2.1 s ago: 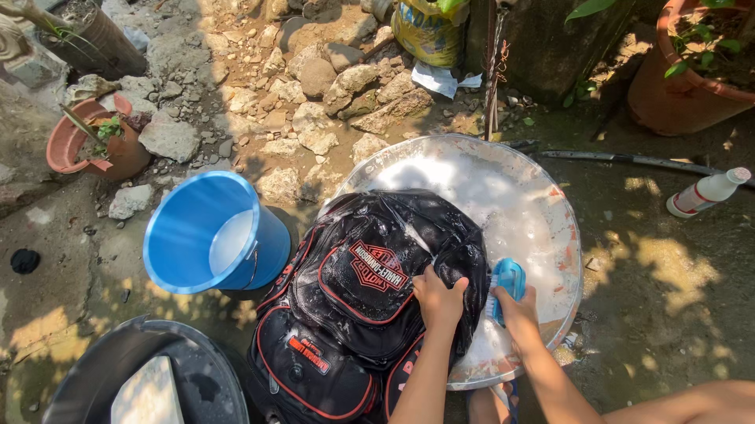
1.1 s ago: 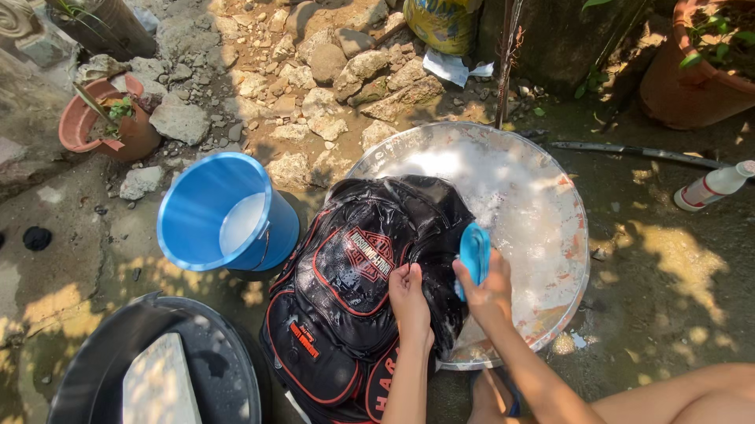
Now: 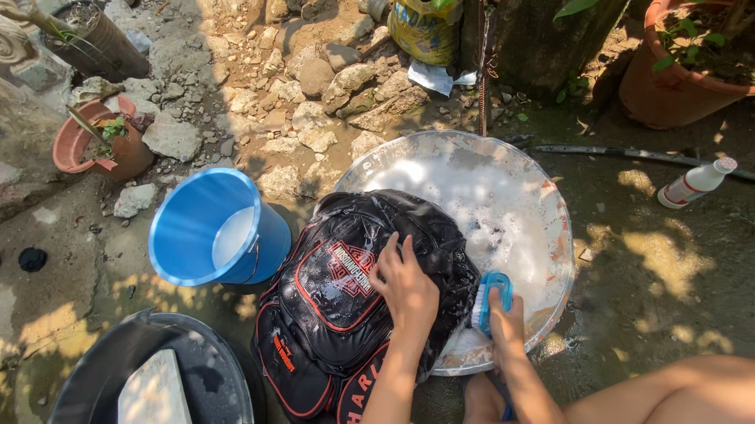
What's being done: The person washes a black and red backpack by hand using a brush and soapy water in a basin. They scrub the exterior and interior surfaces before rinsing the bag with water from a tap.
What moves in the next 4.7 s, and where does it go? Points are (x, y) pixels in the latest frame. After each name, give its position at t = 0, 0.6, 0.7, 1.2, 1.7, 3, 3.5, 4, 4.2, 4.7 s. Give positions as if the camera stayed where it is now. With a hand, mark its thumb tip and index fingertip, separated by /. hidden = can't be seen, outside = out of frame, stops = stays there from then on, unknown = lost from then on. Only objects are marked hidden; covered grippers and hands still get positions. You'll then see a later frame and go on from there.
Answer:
black and red backpack: (363, 300) (384, 287) (378, 289) (360, 301) (357, 308) (291, 351) (357, 224) (446, 273) (439, 268) (442, 231)
blue scrub brush: (492, 302) (494, 281) (496, 272) (424, 250) (432, 273) (466, 327) (375, 316) (618, 308) (557, 309) (468, 273)
left hand: (417, 274)/(407, 242) (389, 281)/(385, 274) (362, 287)/(361, 282) (391, 279)/(388, 276) (405, 280)/(402, 270) (288, 327)/(280, 312) (370, 233)/(374, 195) (492, 341)/(503, 294) (500, 359)/(483, 300) (430, 270)/(401, 237)
right hand: (494, 288)/(495, 293) (492, 274)/(509, 272) (498, 263)/(499, 261) (405, 264)/(425, 250) (425, 274)/(436, 253) (452, 321)/(454, 312) (373, 300)/(358, 302) (603, 295)/(622, 291) (531, 311)/(573, 309) (457, 291)/(480, 266)

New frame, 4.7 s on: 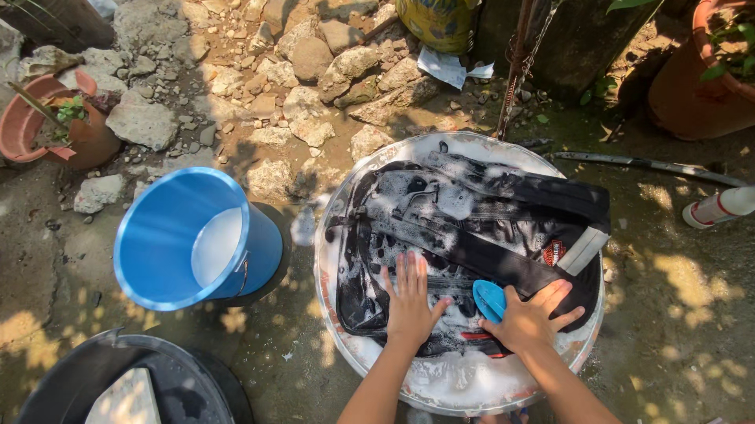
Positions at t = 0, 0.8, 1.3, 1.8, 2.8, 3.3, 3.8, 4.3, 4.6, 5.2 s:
black and red backpack: (466, 253) (458, 236) (465, 250) (452, 288) (446, 288) (448, 285) (451, 284) (440, 281) (451, 274) (450, 275)
blue scrub brush: (492, 303) (484, 282) (444, 282) (436, 301) (437, 254) (431, 235) (375, 264) (346, 260) (408, 285) (478, 211)
left hand: (451, 299)/(418, 258) (425, 313)/(425, 283) (384, 293)/(346, 286) (373, 369)/(339, 346) (355, 318)/(334, 318) (369, 353)/(360, 358) (369, 350)/(363, 357) (352, 346)/(359, 354) (361, 346)/(369, 358) (403, 293)/(377, 262)
right hand: (479, 323)/(506, 295) (498, 305)/(502, 277) (438, 311)/(452, 274) (430, 323)/(426, 275) (430, 269)/(444, 234) (410, 252)/(426, 218) (360, 272)/(382, 251) (349, 299)/(351, 259) (409, 301)/(412, 260) (462, 222)/(494, 199)

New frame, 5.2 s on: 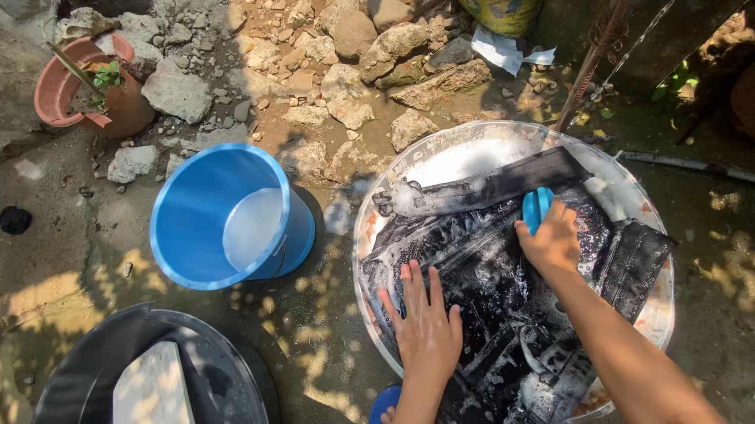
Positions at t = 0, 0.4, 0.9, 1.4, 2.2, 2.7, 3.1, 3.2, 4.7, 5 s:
black and red backpack: (513, 289) (517, 278) (520, 269) (518, 279) (523, 266) (526, 258) (519, 263) (519, 264) (530, 247) (526, 244)
blue scrub brush: (537, 212) (528, 206) (493, 245) (578, 213) (550, 212) (571, 156) (517, 196) (519, 182) (482, 237) (487, 221)
left hand: (455, 303)/(428, 266) (482, 320)/(450, 276) (482, 318)/(451, 275) (478, 320)/(448, 279) (464, 246)/(444, 219) (466, 298)/(435, 262) (474, 305)/(440, 273) (476, 298)/(441, 268) (481, 299)/(457, 263) (477, 298)/(454, 262)
right hand: (518, 223)/(557, 199) (514, 210)/(548, 186) (495, 267)/(499, 221) (564, 241)/(585, 203) (536, 225)/(573, 192) (555, 172)/(595, 139) (507, 223)/(515, 182) (512, 197)/(537, 161) (488, 247)/(478, 214) (485, 223)/(495, 186)

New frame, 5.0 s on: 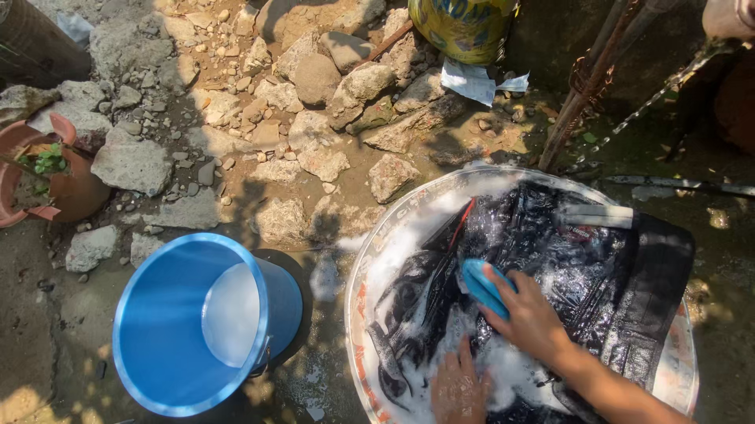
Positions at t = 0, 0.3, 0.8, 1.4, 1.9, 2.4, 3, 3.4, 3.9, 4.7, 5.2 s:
black and red backpack: (531, 306) (525, 317) (531, 318) (534, 329) (537, 306) (537, 307) (535, 330) (546, 373) (546, 373) (535, 373) (527, 349)
blue scrub brush: (486, 289) (526, 217) (499, 251) (503, 282) (480, 226) (458, 290) (458, 290) (456, 299) (508, 353) (565, 276) (484, 334)
left hand: (489, 376)/(457, 334) (470, 379)/(457, 338) (483, 389)/(459, 344) (467, 360)/(454, 346) (431, 351)/(412, 327) (433, 351)/(409, 325) (435, 345)/(407, 322) (440, 334)/(424, 287) (510, 372)/(507, 342) (416, 365)/(413, 330) (431, 378)/(398, 328)
right hand: (487, 298)/(491, 258) (518, 240)/(527, 200) (494, 275)/(508, 233) (505, 306)/(503, 261) (466, 252)/(479, 216) (643, 132)/(669, 103) outside outside (511, 413)/(508, 326) (557, 309)/(589, 271) (485, 375)/(497, 321)

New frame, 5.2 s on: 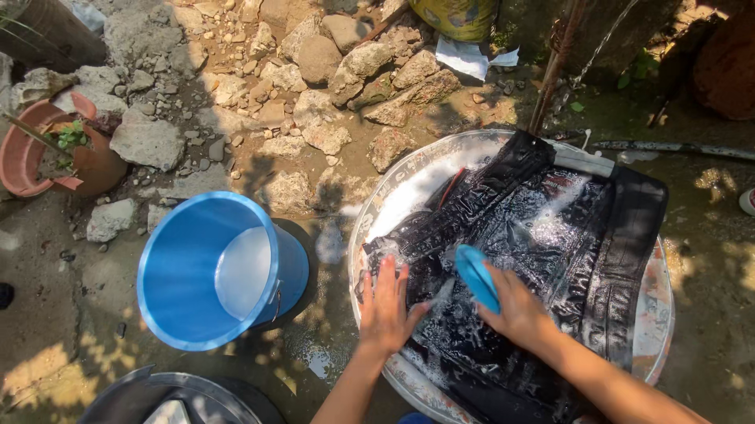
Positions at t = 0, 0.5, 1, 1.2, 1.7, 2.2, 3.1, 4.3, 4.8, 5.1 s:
black and red backpack: (513, 277) (512, 284) (517, 295) (534, 309) (527, 306) (513, 300) (503, 306) (505, 291) (499, 298) (503, 298)
blue scrub brush: (478, 278) (462, 302) (543, 228) (543, 228) (543, 228) (530, 231) (531, 315) (490, 317) (507, 317) (487, 318)
left hand: (429, 308)/(400, 264) (376, 281)/(369, 263) (421, 276)/(423, 253) (465, 352)/(476, 301) (460, 361)/(447, 343) outside/(572, 362) (399, 265)/(416, 242) (433, 354)/(428, 313) (430, 355)/(420, 316) (434, 356)/(422, 318)
right hand: (477, 306)/(488, 260) (467, 322)/(468, 272) (554, 350)/(578, 312) (546, 363)/(565, 342) (517, 405)/(514, 366) (549, 273)/(559, 227) (510, 346)/(556, 332) (496, 354)/(530, 313) (510, 357)/(529, 310) (482, 355)/(517, 315)

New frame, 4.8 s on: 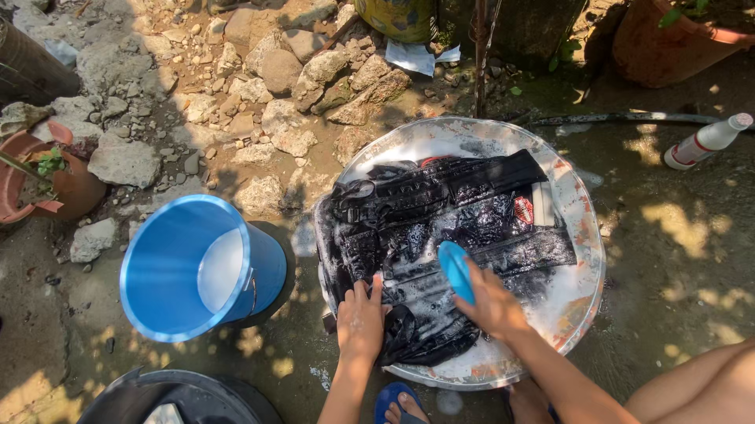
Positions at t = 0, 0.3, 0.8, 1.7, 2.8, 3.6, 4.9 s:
black and red backpack: (439, 250) (442, 248) (437, 260) (492, 271) (404, 223) (405, 239) (391, 237)
blue scrub brush: (458, 273) (440, 276) (560, 246) (639, 236) (495, 275) (528, 281) (461, 211)
left hand: (387, 307)/(374, 275) (389, 307)/(376, 276) (456, 350)/(446, 302) (504, 259)/(484, 249) (471, 283)/(440, 223) (387, 305)/(388, 298) (402, 258)/(396, 239)
right hand: (456, 301)/(468, 258) (431, 301)/(456, 263) (530, 259)/(541, 251) (637, 244)/(647, 248) (491, 296)/(514, 286) (519, 276)/(527, 274) (448, 223)/(474, 192)

